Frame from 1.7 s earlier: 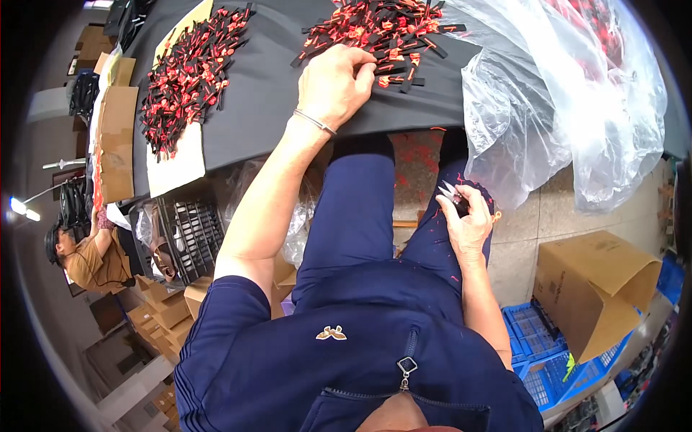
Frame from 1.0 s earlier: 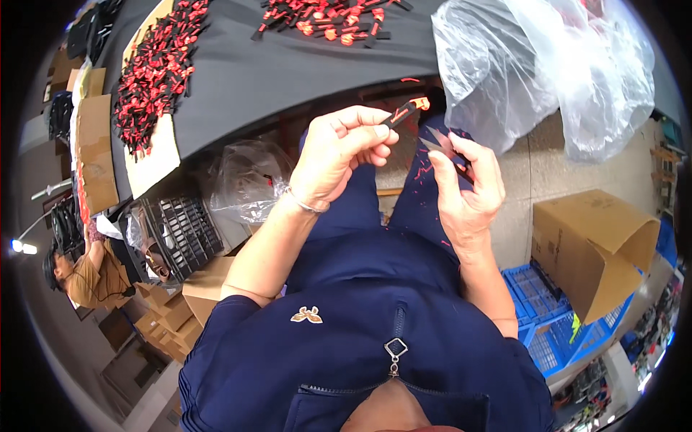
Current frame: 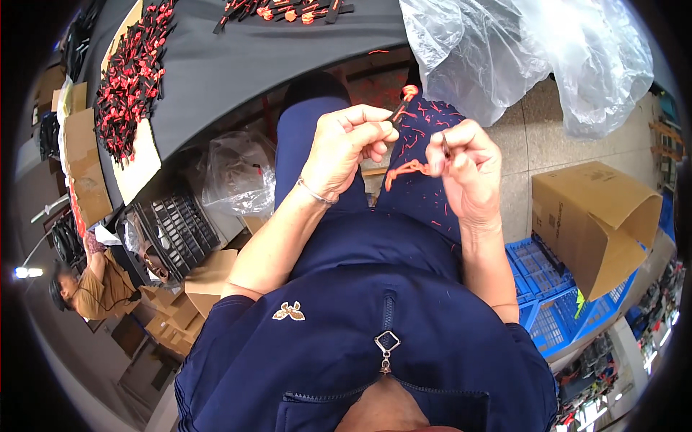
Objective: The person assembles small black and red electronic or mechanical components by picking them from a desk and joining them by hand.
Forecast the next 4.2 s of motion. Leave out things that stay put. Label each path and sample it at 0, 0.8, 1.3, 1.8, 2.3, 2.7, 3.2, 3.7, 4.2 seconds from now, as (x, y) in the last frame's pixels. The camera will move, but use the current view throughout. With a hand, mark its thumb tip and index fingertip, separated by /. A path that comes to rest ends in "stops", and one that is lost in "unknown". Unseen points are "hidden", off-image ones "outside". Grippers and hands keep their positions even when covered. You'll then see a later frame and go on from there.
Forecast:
small thread snips: (446, 146) (434, 135) (459, 125) (438, 136) (418, 150) (420, 146) (443, 119) (435, 114) (433, 119)
black strip with red trim: (402, 106) (414, 119) (419, 127) (409, 147) (408, 131) (402, 134) (241, 158) hidden hidden
left hand: (385, 124)/(392, 118) (394, 131)/(402, 126) (396, 138)/(405, 135) (394, 155)/(398, 145) (385, 149)/(394, 146) (386, 147)/(393, 146) (242, 167)/(241, 162) (242, 154)/(241, 143) (343, 21)/(328, 5)
right hand: (431, 153)/(435, 134) (424, 139)/(442, 130) (445, 130)/(451, 125) (417, 139)/(424, 124) (412, 156)/(428, 147) (413, 146)/(426, 142) (433, 116)/(442, 113) (417, 121)/(439, 103) (422, 121)/(437, 110)

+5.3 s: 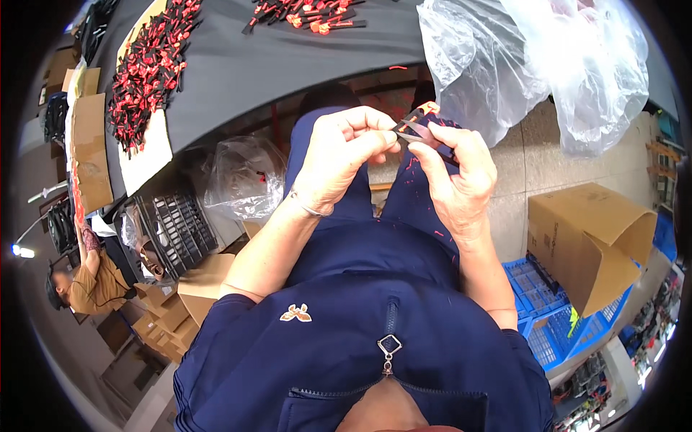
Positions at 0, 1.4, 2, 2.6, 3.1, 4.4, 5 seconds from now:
small thread snips: (430, 141) (433, 137) (431, 157) (429, 157) (418, 156) (431, 133) (436, 134)
black strip with red trim: (412, 118) (409, 150) (411, 142) (414, 146) (399, 151) hidden hidden
left hand: (391, 133)/(393, 128) (397, 159)/(401, 157) (397, 153)/(402, 151) (398, 157)/(406, 154) (385, 162)/(392, 159) (294, 60)/(298, 43) (334, 29)/(334, 25)
right hand: (415, 147)/(435, 130) (415, 141)/(432, 118) (418, 160)/(431, 157) (419, 163)/(434, 154) (410, 159)/(417, 158) (424, 132)/(436, 129) (429, 135)/(442, 132)

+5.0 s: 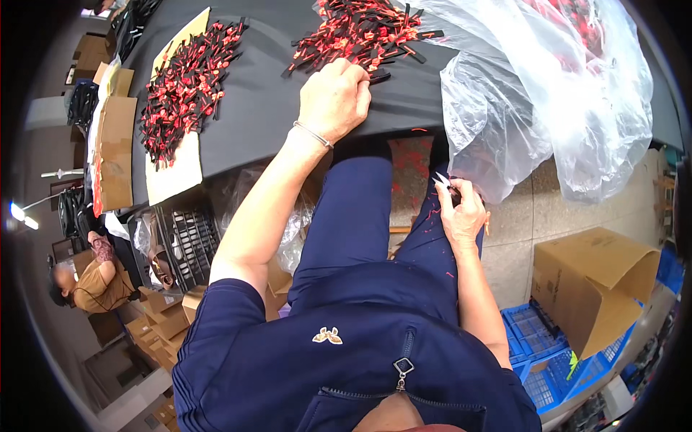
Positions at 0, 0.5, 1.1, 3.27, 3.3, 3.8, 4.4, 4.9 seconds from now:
small thread snips: (448, 186) (444, 194) (434, 210) (465, 233) (457, 233) (438, 224) (444, 220) (434, 230)
black strip with red trim: (373, 80) (375, 101) (408, 193) (411, 205) (409, 203) (409, 215) (415, 216) (410, 225)
left hand: (364, 83)/(364, 79) (364, 108)/(372, 106) (397, 196)/(403, 191) (400, 214)/(404, 206) (397, 211)/(403, 205) (400, 219)/(410, 208) (403, 220)/(413, 213) (396, 217)/(411, 221)
right hand: (442, 187)/(453, 184) (436, 195)/(447, 193) (420, 211)/(440, 203) (438, 217)/(437, 231) (432, 222)/(434, 234) (424, 225)/(441, 219) (431, 224)/(445, 221) (428, 233)/(444, 229)

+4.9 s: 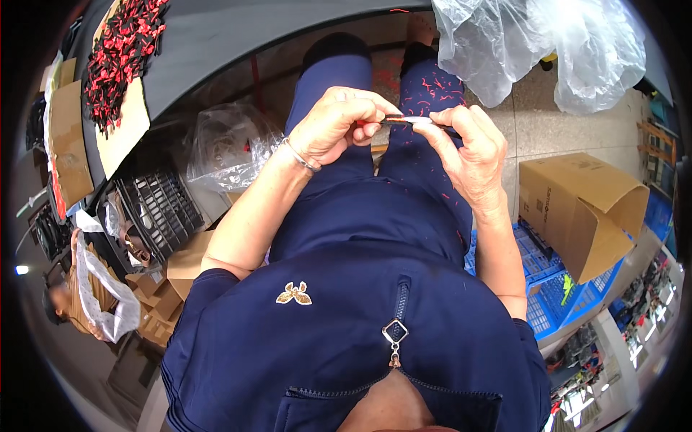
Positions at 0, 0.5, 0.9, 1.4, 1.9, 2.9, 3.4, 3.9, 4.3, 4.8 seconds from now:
small thread snips: (426, 123) (442, 104) (442, 91) (440, 88) (439, 90) (448, 91) (445, 95) (445, 98) (441, 103) (443, 93)
black strip with red trim: (396, 119) (379, 101) (216, 124) hidden hidden hidden hidden hidden hidden hidden
black strip with red trim: hidden hidden hidden hidden outside (362, 25) (416, 80) (417, 78) (422, 89) (425, 99)
left hand: (377, 111)/(396, 116) (357, 103)/(369, 105) (218, 130)/(217, 125) (252, 91)/(256, 75) outside (349, 35)/(353, 31) (404, 88)/(410, 79) (404, 90)/(411, 80) (411, 95)/(415, 89) (420, 108)/(422, 95)
right hand: (419, 127)/(438, 121) (432, 111)/(443, 105) (437, 89)/(446, 88) (424, 91)/(442, 83) (425, 89)/(444, 84) (427, 93)/(448, 76) (432, 103)/(456, 87) (433, 105)/(457, 91) (430, 107)/(452, 95) (426, 100)/(431, 105)

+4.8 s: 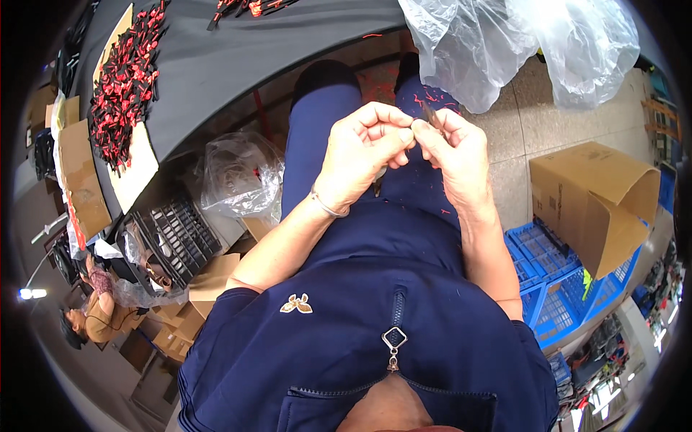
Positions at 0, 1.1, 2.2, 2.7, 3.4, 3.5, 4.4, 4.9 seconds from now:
small thread snips: (431, 116) (431, 116) (437, 110) (426, 111) (352, 177) (349, 188) (413, 109) (414, 109)
black strip with red trim: (414, 124) (403, 111) (273, 121) hidden hidden hidden hidden hidden
left hand: (409, 134)/(410, 120) (388, 118)/(399, 112) (270, 135)/(272, 125) (243, 168)/(241, 155) (377, 1)/outside outside outside outside
right hand: (415, 125)/(421, 129) (423, 123)/(440, 112) (428, 111)/(436, 105) (415, 115)/(429, 105) (339, 161)/(343, 133) (337, 168)/(339, 143) (416, 111)/(418, 103) (417, 108)/(420, 104)

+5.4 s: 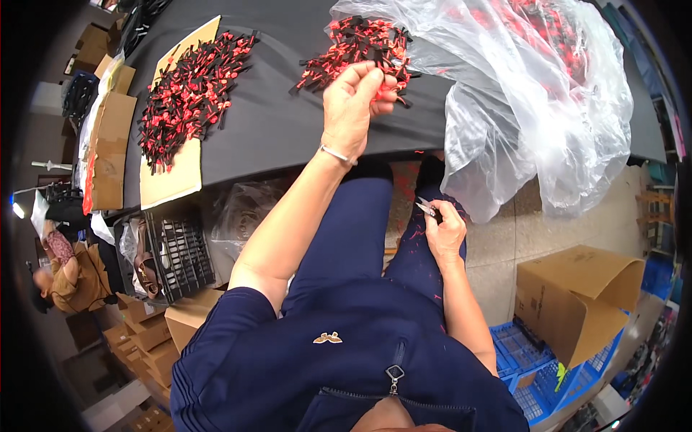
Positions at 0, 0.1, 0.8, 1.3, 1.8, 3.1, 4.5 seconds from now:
small thread snips: (429, 208) (437, 213) (456, 225) (452, 230) (455, 228) (441, 230) (441, 214)
black strip with red trim: (381, 78) (398, 110) (428, 214) (433, 216) (434, 222) (421, 225) (251, 210)
left hand: (382, 74)/(385, 70) (394, 109)/(399, 105) (420, 220)/(423, 217) (424, 221)/(428, 217) (425, 226)/(428, 221) (411, 225)/(420, 221) (249, 216)/(249, 213)
right hand: (429, 209)/(433, 205) (430, 210)/(434, 209) (445, 224)/(457, 217) (443, 233)/(461, 227) (441, 230)/(451, 223) (435, 233)/(448, 230) (432, 211)/(439, 209)

